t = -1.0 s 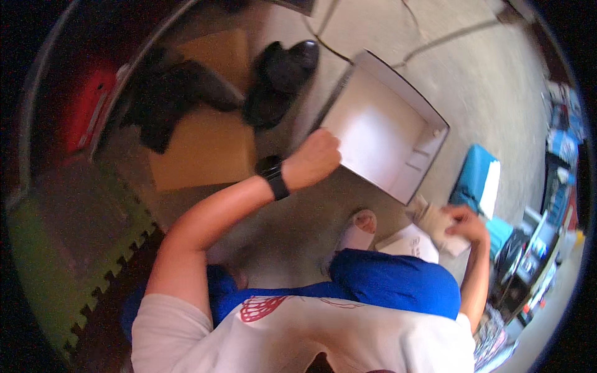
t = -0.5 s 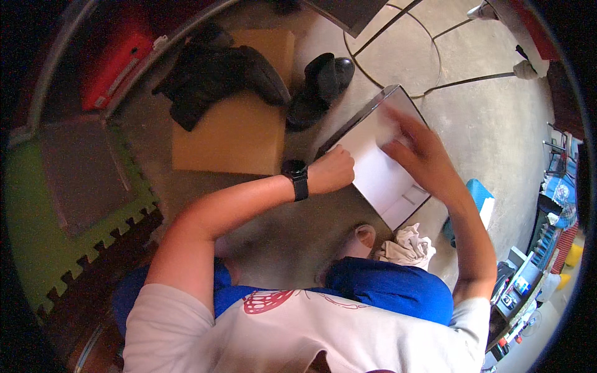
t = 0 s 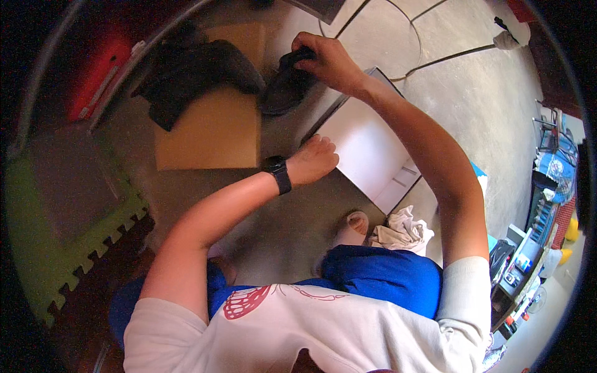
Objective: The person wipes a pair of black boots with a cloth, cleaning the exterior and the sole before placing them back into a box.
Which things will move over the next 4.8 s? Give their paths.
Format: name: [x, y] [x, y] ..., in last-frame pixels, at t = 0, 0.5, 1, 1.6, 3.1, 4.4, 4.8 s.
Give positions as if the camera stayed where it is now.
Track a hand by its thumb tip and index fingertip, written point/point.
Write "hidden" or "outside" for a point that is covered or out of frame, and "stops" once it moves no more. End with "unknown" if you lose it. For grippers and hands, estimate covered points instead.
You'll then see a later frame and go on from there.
black ankle boots: [289, 82] [405, 138] [375, 138] [378, 143] [356, 144] [348, 136] [348, 136]
tall black zippered boots: [194, 75] [194, 75] [194, 75] [194, 75] [194, 75] [232, 74] [355, 124]
open shoe box: [371, 145] [367, 136] [380, 145] [381, 146] [379, 150] [384, 146] [384, 146]
left hand: [328, 163]/[325, 162] [337, 151]/[332, 138] [323, 138]/[319, 118] [319, 134]/[320, 120] [321, 130]/[319, 118] [236, 78]/[266, 63] [356, 78]/[351, 55]
right hand: [300, 64]/[296, 49] [429, 95]/[422, 92] [382, 145]/[384, 151] [390, 150]/[392, 129] [366, 152]/[359, 152] [332, 173]/[322, 169] [416, 153]/[372, 125]

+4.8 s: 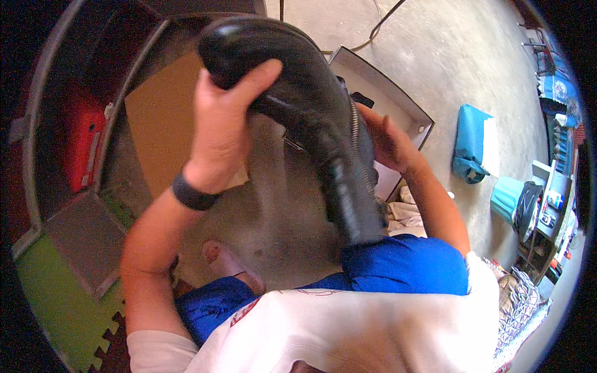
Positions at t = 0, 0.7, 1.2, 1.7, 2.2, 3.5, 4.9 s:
tall black zippered boots: [308, 112] [369, 125] [366, 111] [370, 105] stops
open shoe box: [373, 107] [369, 125] [363, 122] stops
left hand: [276, 68]/[266, 47] [333, 114]/[322, 100] [341, 154]/[354, 131] [329, 153]/[345, 136] [356, 163]/[370, 140] [221, 151]/[228, 146] [272, 193]/[281, 192]
right hand: [391, 118]/[342, 103] [417, 122]/[412, 120] [406, 114]/[415, 107] [458, 139]/[456, 129] [452, 220]/[453, 215] [444, 156]/[443, 155] [440, 256]/[424, 254]

